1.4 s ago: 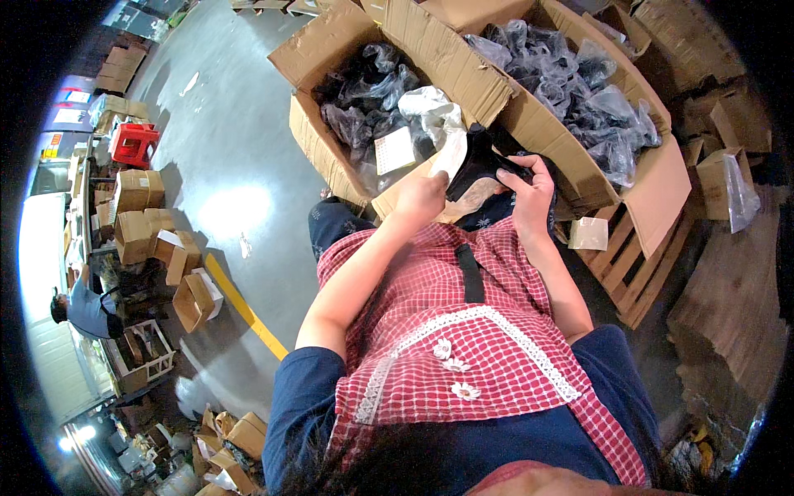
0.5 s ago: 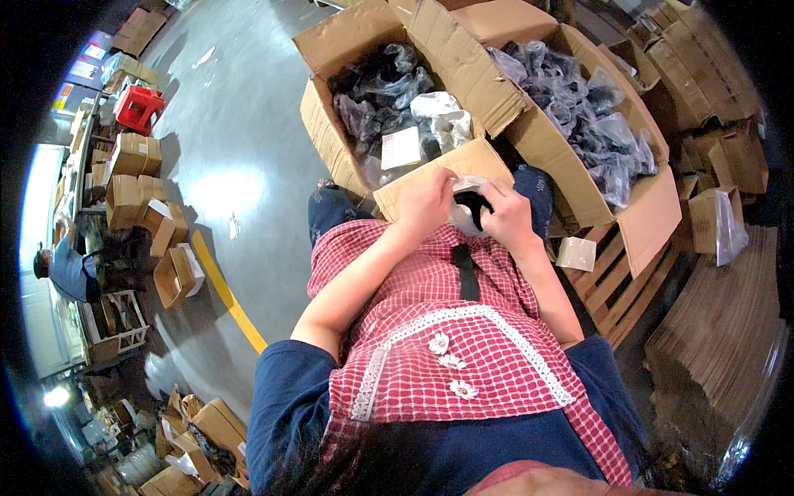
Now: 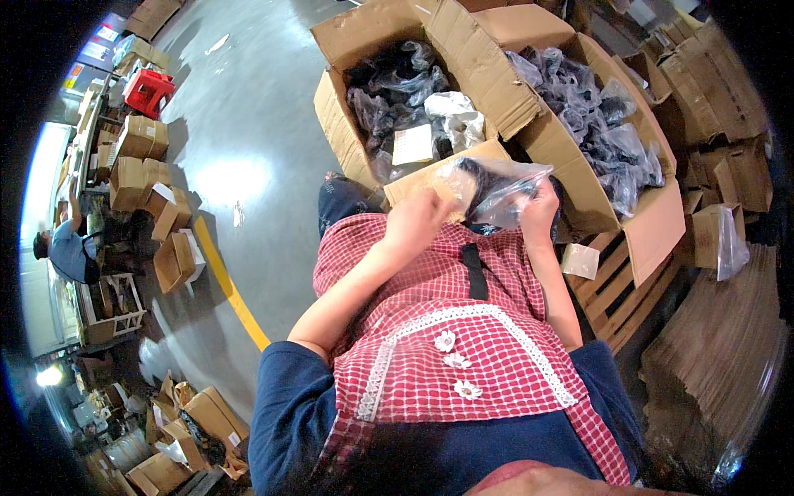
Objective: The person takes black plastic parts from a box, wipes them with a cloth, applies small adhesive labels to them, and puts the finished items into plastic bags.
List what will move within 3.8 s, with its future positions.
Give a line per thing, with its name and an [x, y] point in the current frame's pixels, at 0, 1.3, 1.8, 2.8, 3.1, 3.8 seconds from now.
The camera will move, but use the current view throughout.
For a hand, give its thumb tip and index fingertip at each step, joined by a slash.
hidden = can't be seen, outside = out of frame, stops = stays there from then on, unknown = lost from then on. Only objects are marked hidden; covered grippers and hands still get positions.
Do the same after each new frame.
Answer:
bunch of black plastic brackets: [478, 181] [460, 181] [481, 154] [452, 209] [440, 232] [440, 216]
clear plastic bag: [494, 190] [467, 193] [478, 155] [465, 212] [449, 234] [442, 223]
left hand: [450, 202]/[433, 210] [405, 134]/[425, 142] [479, 204]/[460, 207] [423, 163]/[444, 166] [421, 192]/[438, 195] [454, 215]/[452, 197]
right hand: [512, 189]/[517, 177] [492, 199]/[486, 185] [502, 186]/[496, 178] [477, 205]/[473, 192] [464, 218]/[463, 201] [446, 261]/[435, 196]

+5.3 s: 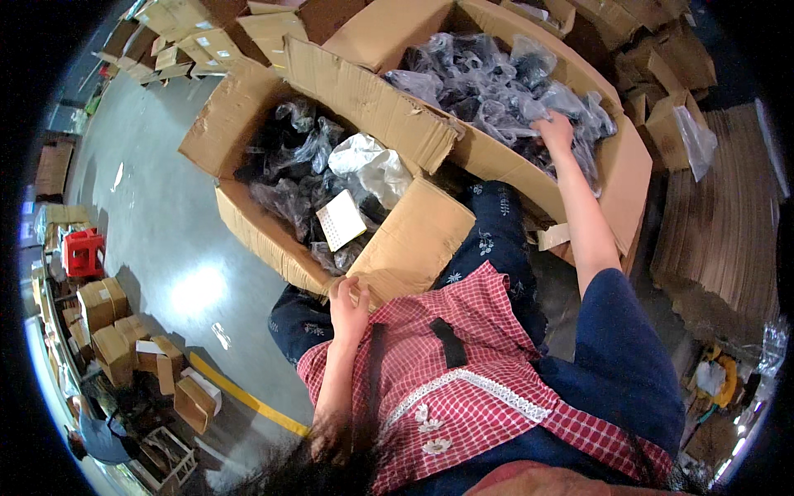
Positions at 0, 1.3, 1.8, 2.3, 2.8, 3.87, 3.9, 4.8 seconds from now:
sheet of small adhesive labels: [341, 219] [323, 208] [322, 253] [320, 257] [340, 269] [306, 244] stops
clear plastic bag: hidden [276, 127] [276, 127] [276, 127] [276, 127] [280, 132] [282, 132] [258, 152]
left hand: [362, 290]/[351, 279] [333, 258]/[292, 232] [325, 250]/[321, 237] [333, 254]/[324, 238] [338, 254]/[341, 249] [314, 255]/[301, 245] [314, 255]/[302, 245] [326, 253]/[316, 242]
right hand: [538, 123]/[542, 114] [340, 185]/[346, 173] [354, 208]/[359, 193] [351, 229]/[350, 215] [371, 226]/[374, 217] [318, 119]/[294, 104] [318, 115]/[293, 101] [324, 127]/[311, 115]

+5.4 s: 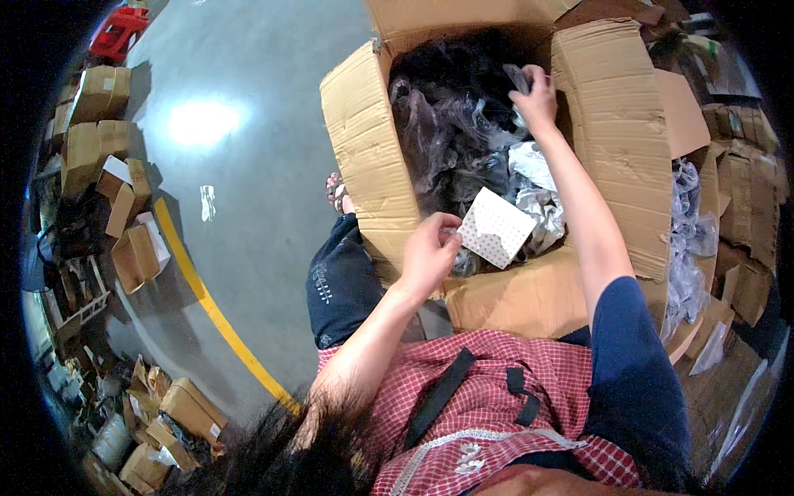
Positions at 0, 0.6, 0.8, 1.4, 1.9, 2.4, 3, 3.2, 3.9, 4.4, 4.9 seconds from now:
clear plastic bag: [517, 84] [550, 152] [558, 172] [546, 212] [541, 237] [533, 275] stops
bunch of black plastic brackets: hidden hidden hidden hidden hidden [468, 164] [478, 213] [445, 217] [432, 198] [449, 200] [415, 202]
left hand: [461, 236]/[456, 219] [449, 223]/[448, 215] [445, 220]/[446, 212] [448, 218]/[452, 212] [450, 219]/[451, 212] [453, 221]/[447, 211] [468, 236]/[475, 199] [459, 230]/[465, 213] [438, 210]/[439, 181] [438, 219]/[455, 184] [431, 206]/[421, 187]
right hand: [511, 91]/[525, 69] [544, 140]/[550, 121] [562, 135]/[561, 127] [589, 151]/[587, 149] [557, 219]/[557, 215] [467, 178]/[479, 166] [508, 237]/[503, 231] [491, 205]/[490, 196] [538, 169]/[544, 151] [502, 171]/[490, 156] [485, 121]/[500, 101]

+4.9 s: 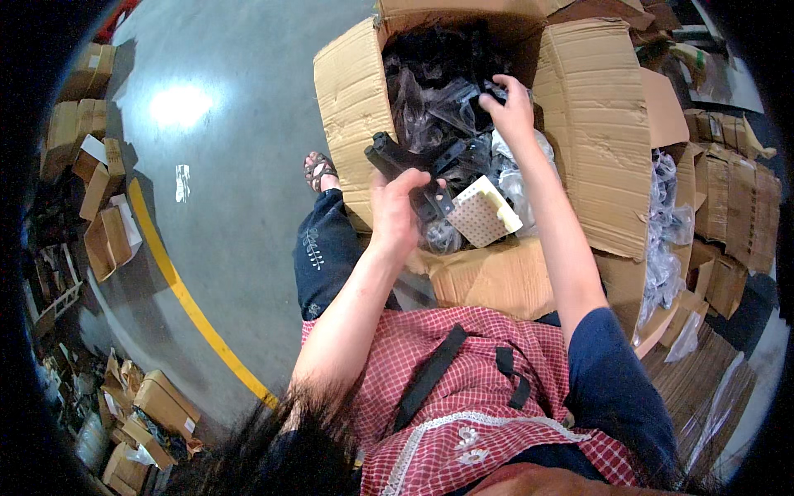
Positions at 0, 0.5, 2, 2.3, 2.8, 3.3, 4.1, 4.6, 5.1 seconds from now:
white cloth: [506, 146] [506, 146] [506, 146] [507, 135] [599, 161] [547, 313] [547, 311] [547, 309] [532, 292]
clear plastic bag: [515, 190] [515, 190] [515, 190] [515, 190] [532, 176] [534, 197] stops
bunch of black plastic brackets: [409, 171] [429, 183] [459, 279] [461, 278] [446, 260] [466, 289] [461, 272] [449, 272] [451, 263]
left hand: [426, 175]/[416, 158] [448, 183]/[437, 160] [465, 287]/[468, 273] [466, 287]/[467, 267] [457, 269]/[451, 251] [472, 305]/[478, 289] [470, 287]/[477, 288] [454, 264]/[465, 266] [455, 262]/[465, 266]
right hand: [477, 100]/[492, 83] [538, 146]/[538, 135] [556, 208]/[559, 195] [521, 131]/[530, 118] [626, 172]/[622, 156] [478, 356]/[471, 329] [493, 333]/[482, 311] [476, 310]/[472, 288] [493, 305]/[473, 297]

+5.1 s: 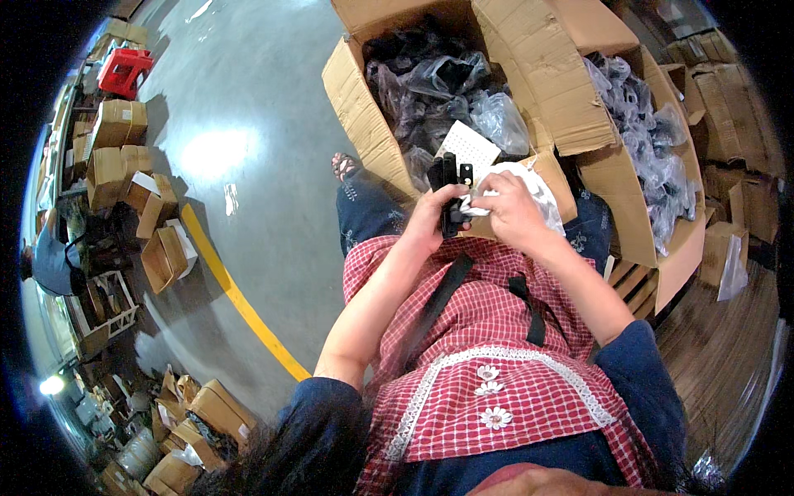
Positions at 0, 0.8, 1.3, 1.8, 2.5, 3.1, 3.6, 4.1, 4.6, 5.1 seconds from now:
white cloth: [522, 192] [523, 193] [530, 186] [557, 164] [508, 122] stops
bunch of black plastic brackets: [450, 188] [461, 202] [457, 199] [425, 185] [473, 200] [463, 216] [501, 215] [530, 236] [528, 223] [520, 231]
left hand: [453, 186]/[464, 190] [465, 214]/[471, 207] [463, 203]/[472, 205] [433, 191]/[432, 176] [471, 200]/[471, 182] [436, 204]/[474, 194] [491, 232]/[500, 203] [518, 252]/[512, 216] [523, 261]/[521, 219] [511, 251]/[512, 251]
right hand: [490, 210]/[470, 205] [497, 237]/[489, 232] [506, 222]/[486, 208] [573, 167]/[568, 147] [517, 220]/[516, 210] [581, 253]/[583, 238] [507, 244]/[516, 214] [529, 235]/[524, 207] [525, 216]/[523, 192] [535, 221]/[501, 193]

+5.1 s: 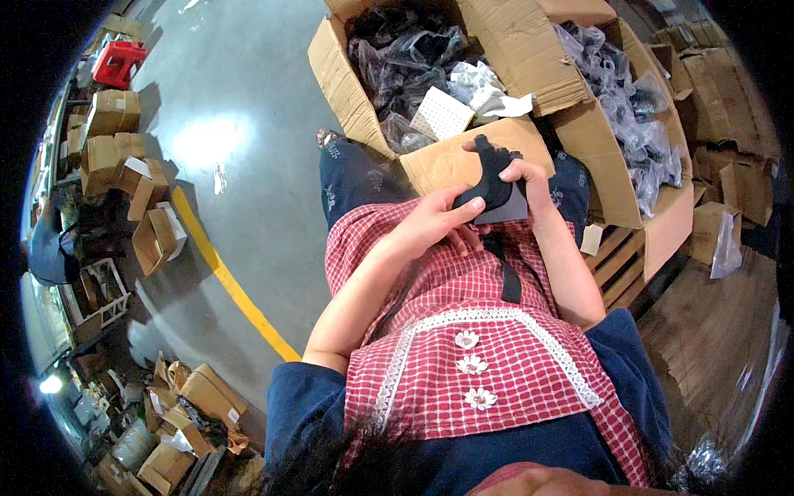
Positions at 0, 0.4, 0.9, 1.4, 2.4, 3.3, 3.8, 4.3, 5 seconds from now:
sheet of small adhesive labels: [442, 114] [442, 114] [453, 120] [449, 197] [465, 240] [486, 263] [485, 265] [488, 264] [498, 261]
bunch of black plastic brackets: [494, 186] [458, 165] [389, 136] [399, 118] [437, 167] [471, 187] [470, 195] [467, 194] [468, 189]
left hand: [483, 204]/[486, 208] [452, 186]/[456, 193] [400, 156]/[407, 157] [400, 156]/[414, 148] [441, 208]/[444, 206] [471, 229]/[475, 218] [462, 223]/[468, 220] [467, 228]/[465, 223] [465, 242]/[465, 223]
right hand: [508, 175]/[474, 150] [462, 137]/[441, 144] [474, 116]/[482, 110] [496, 181]/[488, 165] [516, 213]/[514, 201] [492, 178]/[505, 174] [513, 186]/[524, 171] [496, 214]/[493, 198] [517, 175]/[488, 193]

